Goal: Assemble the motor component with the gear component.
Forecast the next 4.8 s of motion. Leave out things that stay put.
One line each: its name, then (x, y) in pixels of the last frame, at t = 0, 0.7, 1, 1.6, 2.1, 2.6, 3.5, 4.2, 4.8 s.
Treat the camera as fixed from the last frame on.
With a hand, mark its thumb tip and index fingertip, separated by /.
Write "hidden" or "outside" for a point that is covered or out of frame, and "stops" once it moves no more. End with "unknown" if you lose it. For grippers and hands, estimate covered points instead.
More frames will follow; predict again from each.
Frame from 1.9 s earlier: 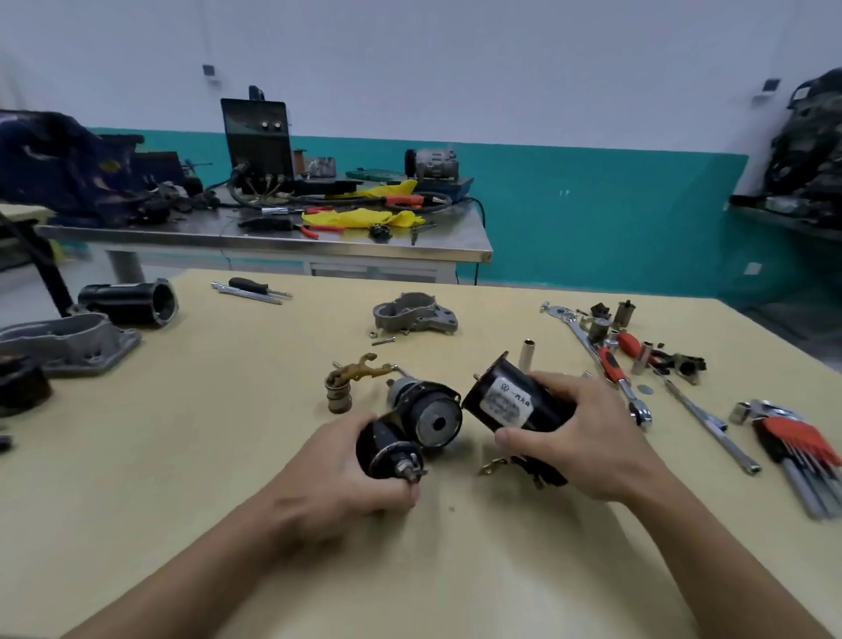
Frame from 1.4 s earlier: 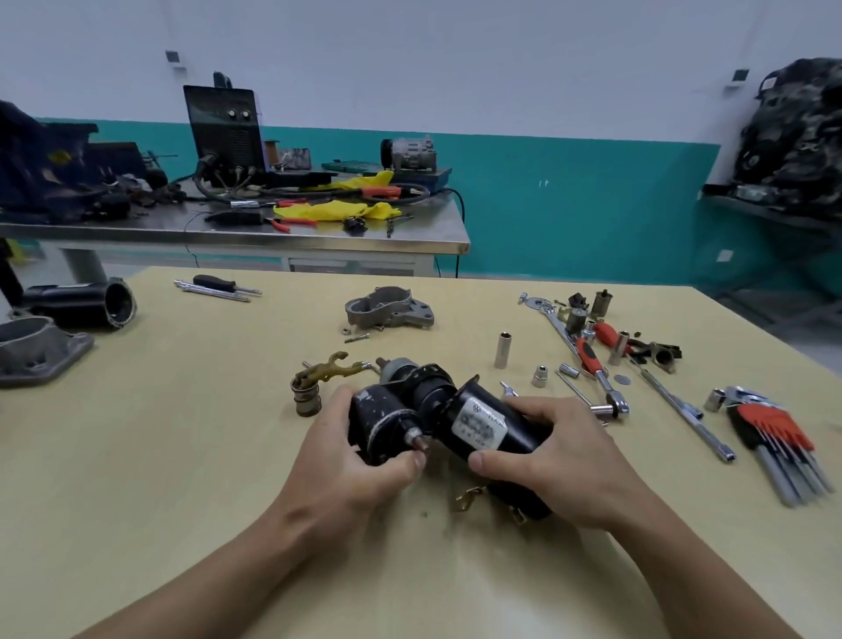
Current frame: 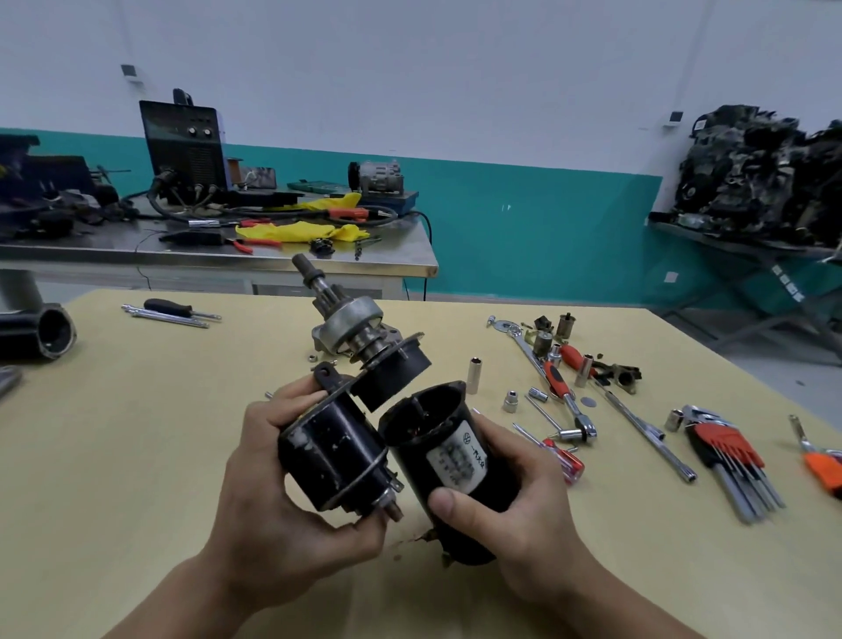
black cylindrical motor with white label: (446, 464) (447, 464) (425, 474) (430, 480) (416, 440) (422, 446) (420, 450) (414, 451) (408, 454)
pinion gear assembly with black solenoid: (353, 390) (378, 397) (360, 411) (361, 417) (390, 370) (403, 379) (392, 388) stops
left hand: (389, 506)/(334, 382) (383, 527)/(342, 346) (342, 393)/(346, 346) (353, 416)/(356, 351) (387, 370)/(376, 277) (415, 378)/(431, 347) (408, 384)/(417, 364) (415, 371)/(400, 356) (418, 371)/(389, 362)
right hand: (432, 483)/(431, 412) (434, 465)/(421, 441) (403, 484)/(405, 430) (406, 484)/(408, 426) (387, 437)/(409, 374) (382, 446)/(388, 397) (369, 439)/(386, 386) (368, 440)/(381, 399) (361, 441)/(375, 396)

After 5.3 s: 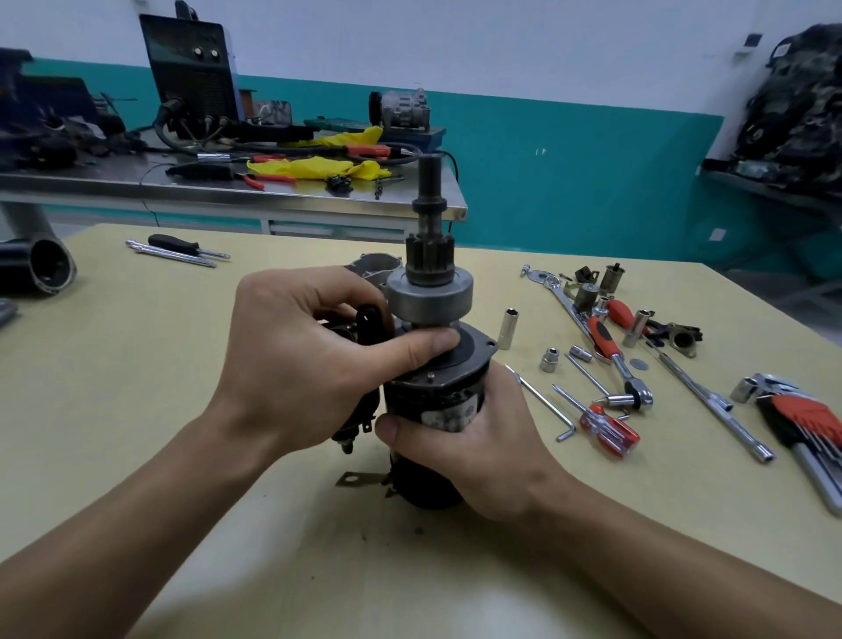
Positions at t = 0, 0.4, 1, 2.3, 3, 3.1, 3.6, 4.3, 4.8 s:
black cylindrical motor with white label: (434, 428) (428, 429) (433, 428) (440, 428) (448, 446) (456, 448) (449, 439) (452, 421) (432, 409)
pinion gear assembly with black solenoid: (409, 341) (378, 348) (415, 338) (511, 319) (621, 310) (613, 321) (569, 328) (445, 339) (374, 331)
left hand: (450, 323)/(407, 307) (443, 330)/(401, 312) (454, 337)/(412, 312) (485, 328)/(542, 227) (505, 336)/(548, 248) (505, 333)/(541, 243) (506, 329)/(517, 253) (408, 420)/(453, 334) (407, 335)/(406, 346)
right hand: (377, 408)/(394, 345) (372, 405)/(393, 338) (380, 410)/(393, 345) (398, 414)/(405, 364) (395, 426)/(400, 349) (414, 399)/(416, 324) (413, 377)/(432, 328) (398, 424)/(424, 303) (383, 433)/(401, 369)

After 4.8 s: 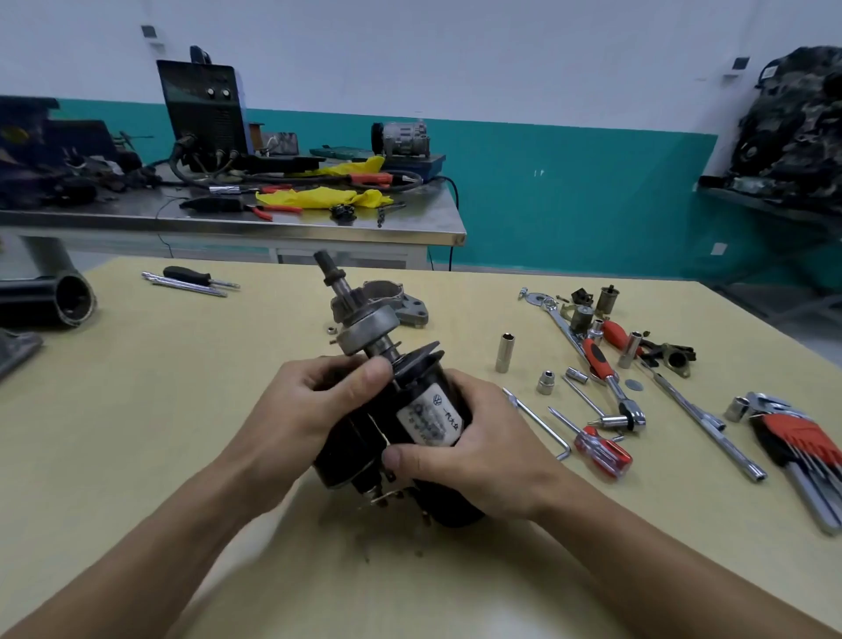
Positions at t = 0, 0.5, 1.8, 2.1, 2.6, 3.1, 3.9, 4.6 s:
black cylindrical motor with white label: (430, 435) (448, 465) (479, 433) (482, 436) (487, 441) (486, 445) (483, 441) (476, 495)
pinion gear assembly with black solenoid: (367, 378) (388, 410) (369, 435) (355, 436) (355, 436) (355, 436) (335, 421) (374, 421)
left hand: (403, 369)/(405, 375) (422, 371)/(422, 402) (400, 389)/(345, 446) (401, 354)/(382, 354) (496, 407)/(467, 398) (496, 409)/(459, 407) (348, 479)/(317, 433) (377, 424)/(377, 426)
right hand: (384, 458)/(401, 397) (404, 483)/(424, 432) (440, 464)/(464, 379) (441, 462)/(454, 376) (442, 456)/(451, 380) (442, 458)/(451, 391) (444, 487)/(443, 393) (424, 509)/(436, 472)

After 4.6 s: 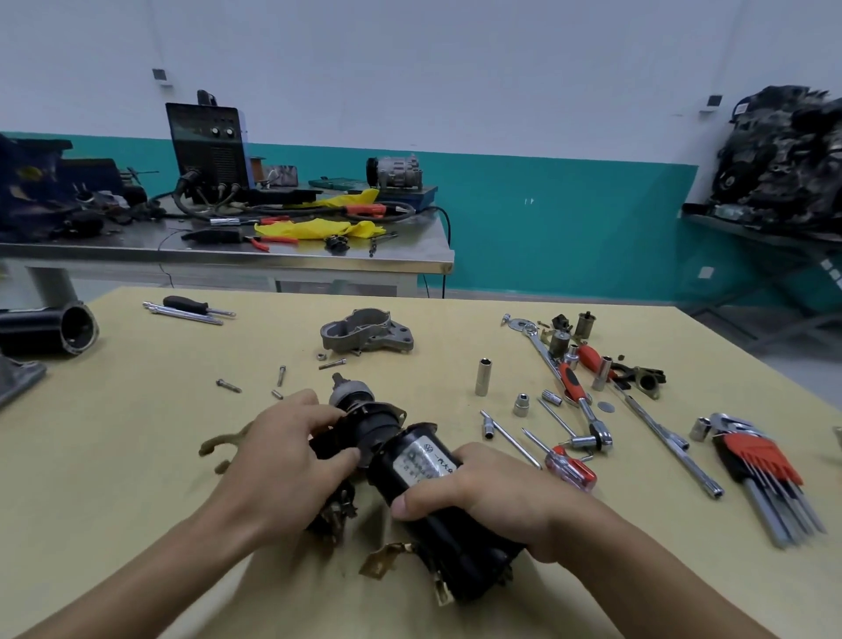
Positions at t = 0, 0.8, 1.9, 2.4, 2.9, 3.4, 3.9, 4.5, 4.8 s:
black cylindrical motor with white label: (445, 511) (454, 489) (437, 447) (428, 461) (429, 465) (426, 467) (421, 469) (424, 468) (417, 473)
pinion gear assembly with black solenoid: (349, 441) (367, 433) (429, 360) (395, 394) (395, 405) (398, 408) (381, 411) (403, 405) (384, 402)
left hand: (357, 446)/(356, 447) (367, 430)/(373, 421) (432, 397)/(456, 378) (401, 412)/(362, 353) (424, 389)/(428, 374) (426, 394)/(435, 373) (413, 376)/(434, 322) (461, 363)/(448, 298) (449, 377)/(456, 282)
right hand: (392, 522)/(411, 491) (407, 512)/(425, 470) (410, 423)/(414, 396) (397, 446)/(405, 402) (396, 448)/(404, 412) (396, 447)/(394, 414) (387, 449)/(390, 428) (389, 443)/(394, 416) (381, 454)/(385, 418)

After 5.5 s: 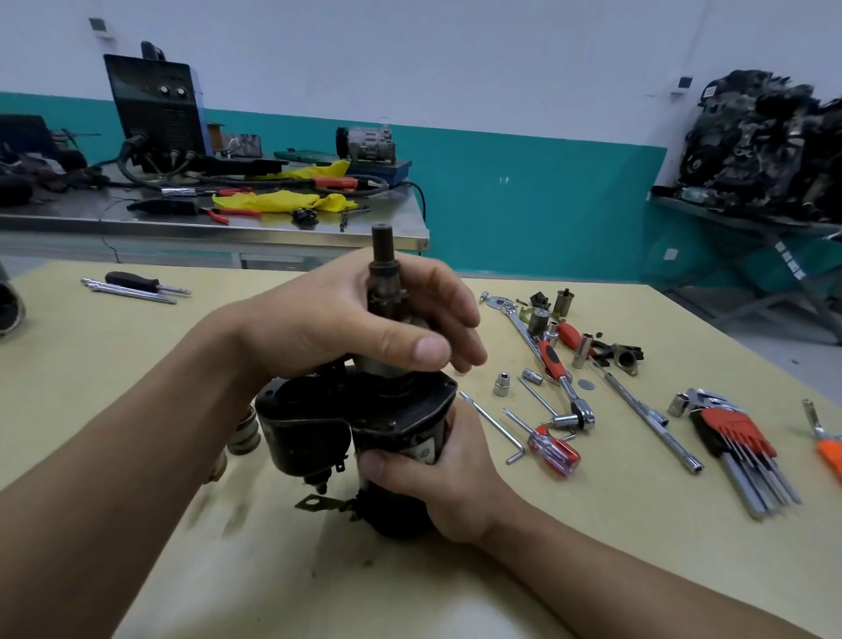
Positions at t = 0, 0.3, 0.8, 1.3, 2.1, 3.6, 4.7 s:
black cylindrical motor with white label: (399, 464) (398, 466) (400, 469) (401, 464) (406, 454) (386, 478) (399, 465)
pinion gear assembly with black solenoid: (362, 389) (360, 387) (361, 390) (360, 392) (387, 369) (351, 396) (347, 383)
left hand: (461, 360)/(469, 330) (430, 379)/(492, 269) (430, 362)/(412, 317) (442, 355)/(438, 309) (360, 351)/(367, 360) (325, 389)/(339, 381) (332, 352)/(351, 401)
right hand: (358, 448)/(364, 431) (360, 448)/(362, 408) (358, 444)/(360, 396) (363, 442)/(360, 398) (379, 428)/(370, 391) (378, 402)/(377, 351) (349, 441)/(343, 448)

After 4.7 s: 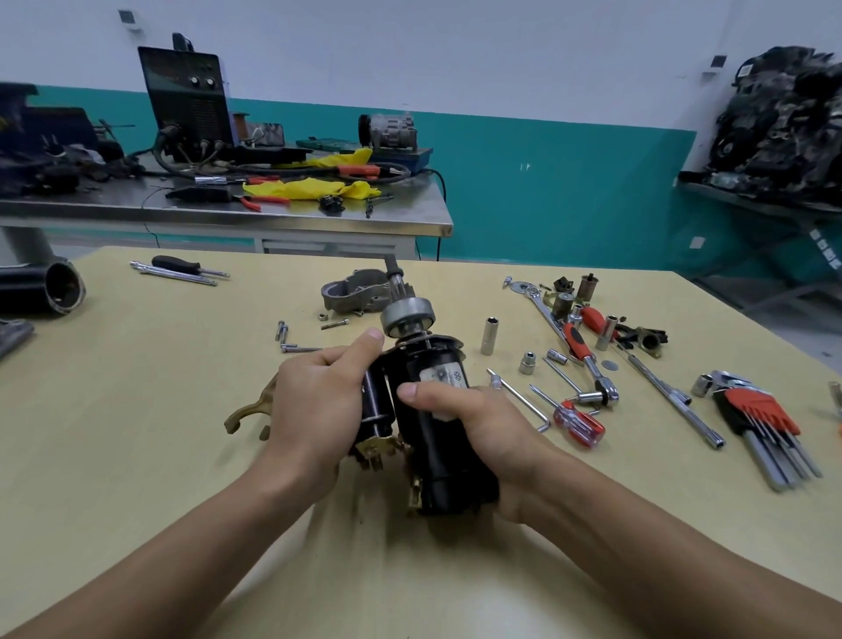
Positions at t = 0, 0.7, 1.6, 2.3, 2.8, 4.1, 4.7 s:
black cylindrical motor with white label: (439, 427) (446, 429) (446, 415) (432, 405) (422, 410) (424, 420) (424, 423)
pinion gear assembly with black solenoid: (389, 353) (389, 367) (393, 343) (416, 329) (409, 338) stops
left hand: (376, 325)/(394, 370) (397, 345)/(406, 366) (388, 319)/(392, 370) (405, 315)/(416, 309) (396, 325)/(405, 318) (384, 336)/(400, 328) (386, 335)/(405, 332)
right hand: (396, 402)/(386, 413) (399, 402)/(386, 419) (404, 383)/(412, 396) (392, 391)/(400, 342) (382, 397)/(395, 336) (389, 415)/(388, 367) (397, 312)/(395, 278)

